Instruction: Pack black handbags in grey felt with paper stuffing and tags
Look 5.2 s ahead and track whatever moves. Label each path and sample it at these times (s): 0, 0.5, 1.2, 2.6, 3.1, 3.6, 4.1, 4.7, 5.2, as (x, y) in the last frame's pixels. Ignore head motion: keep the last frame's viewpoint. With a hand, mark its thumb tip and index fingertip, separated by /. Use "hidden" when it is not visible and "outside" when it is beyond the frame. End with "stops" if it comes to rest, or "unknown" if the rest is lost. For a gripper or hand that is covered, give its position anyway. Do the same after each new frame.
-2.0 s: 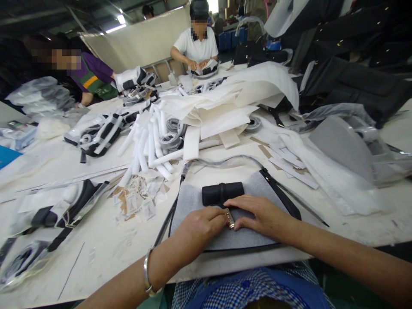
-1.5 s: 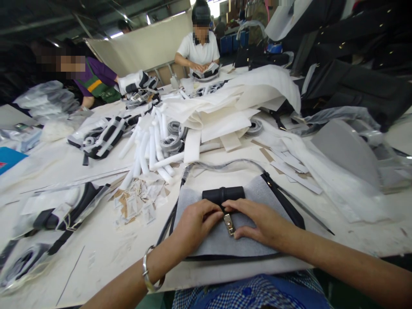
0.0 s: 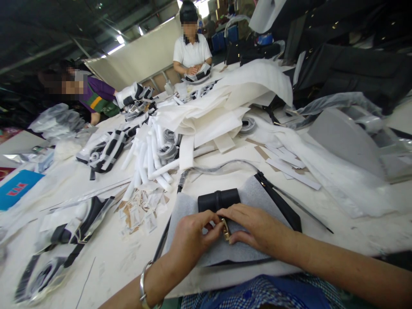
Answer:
left hand: (219, 225)/(220, 228) (230, 219)/(221, 223) (227, 215)/(225, 215) (215, 207)/(216, 213) (214, 202)/(211, 210) (124, 303)/(136, 297) outside (213, 264)/(232, 250) (213, 262)/(231, 245)
right hand: (231, 241)/(217, 217) (231, 241)/(218, 213) (227, 249)/(217, 212) (228, 239)/(217, 207) (227, 240)/(221, 232) (229, 238)/(224, 227) (229, 243)/(223, 228) (233, 233)/(221, 226) (229, 233)/(221, 224)

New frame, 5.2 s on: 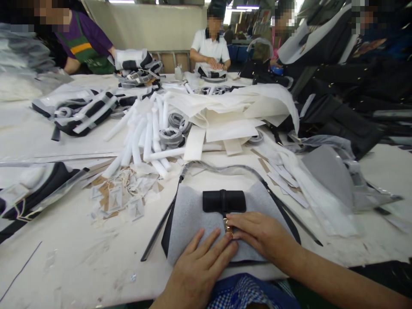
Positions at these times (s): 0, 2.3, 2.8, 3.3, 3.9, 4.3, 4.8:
white rectangular foam pad: (194, 143) (194, 143) (195, 143) (219, 179) (224, 200) (217, 225) (216, 228)
right hand: (234, 234)/(226, 224) (237, 239)/(226, 214) (209, 148)/(210, 154) (231, 181)/(223, 172) (246, 237)/(230, 209) (253, 246)/(229, 235) (252, 247)/(230, 234)

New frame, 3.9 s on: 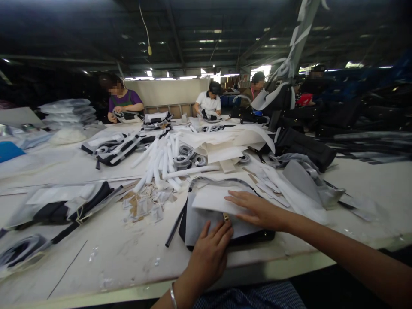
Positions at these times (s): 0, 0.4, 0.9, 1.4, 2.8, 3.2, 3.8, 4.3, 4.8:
white rectangular foam pad: (222, 201) (219, 221) (219, 224) (231, 225) (227, 218) (226, 217) (225, 224) (227, 223) (221, 218)
long white foam strip: hidden hidden hidden hidden (257, 248) (247, 236) (255, 235) (262, 234) (255, 232)
left hand: (223, 249)/(235, 231) (223, 252)/(234, 232) (229, 245)/(237, 237) (233, 240)/(238, 219) (223, 231)/(238, 214) (226, 238)/(239, 213) (227, 236)/(242, 221) (233, 233)/(248, 221) (234, 236)/(240, 218)
right hand: (237, 218)/(225, 201) (245, 229)/(226, 221) (245, 231)/(228, 221) (233, 200)/(231, 205) (271, 253)/(257, 243) (244, 239)/(235, 234) (259, 234)/(246, 223) (286, 233)/(282, 221) (268, 220)/(260, 211)

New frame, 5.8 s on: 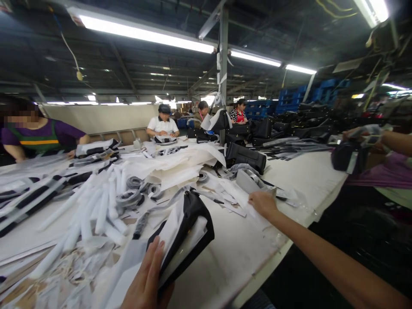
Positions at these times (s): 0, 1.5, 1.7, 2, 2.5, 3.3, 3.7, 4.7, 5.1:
black handbag with grey felt cover: (169, 249) (172, 253) (180, 257) (173, 264) stops
white rectangular foam pad: (161, 242) (167, 256) (181, 261) (185, 262) (174, 273) stops
long white foam strip: (190, 240) (212, 249) hidden hidden hidden hidden hidden hidden hidden
thin translucent wrapping strip: (259, 215) hidden hidden hidden hidden (189, 210) (203, 255) (199, 231) (194, 213)
left hand: (159, 273)/(160, 246) (166, 275)/(187, 248) (190, 274)/(203, 256) (199, 274)/(207, 255) (189, 289)/(198, 269) (188, 290)/(197, 268) (188, 291)/(198, 267) (190, 288)/(197, 266) (190, 287)/(198, 267)
right hand: (247, 201)/(250, 201) (206, 239)/(200, 233) (234, 196)/(234, 194) (202, 207)/(201, 210) unknown

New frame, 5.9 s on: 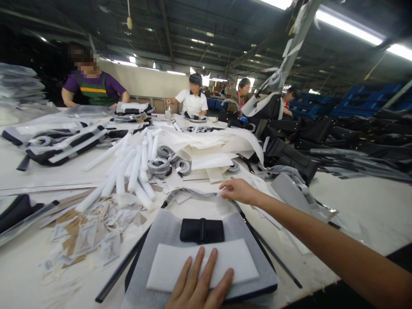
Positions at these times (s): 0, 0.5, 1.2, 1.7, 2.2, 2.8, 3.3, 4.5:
white rectangular foam pad: (203, 265) (203, 265) (202, 266) (201, 260) (200, 257) (206, 257) (204, 258) (203, 260)
thin translucent wrapping strip: (223, 203) (226, 207) (233, 228) (236, 236) (238, 243) (243, 238) stops
left hand: (218, 287)/(231, 271) (218, 287)/(231, 270) (217, 289)/(231, 271) (221, 288)/(231, 260) (206, 277)/(229, 257) (238, 283)/(250, 262) (242, 287)/(248, 266) (239, 288)/(246, 265)
right hand: (223, 195)/(219, 191) (227, 197)/(225, 198) (243, 232)/(237, 235) (251, 249)/(244, 251) (258, 263)/(247, 264) (269, 274)/(250, 268) (264, 265)/(250, 259) outside

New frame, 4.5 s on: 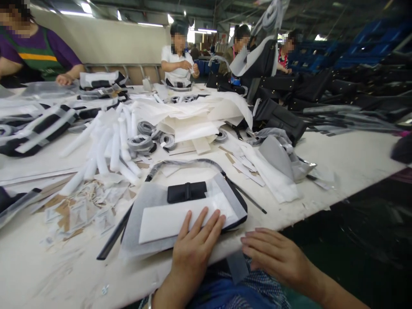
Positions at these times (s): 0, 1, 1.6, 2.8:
right hand: (254, 255)/(244, 248) (258, 285)/(239, 277) (255, 262)/(235, 258) (215, 201)/(217, 195)

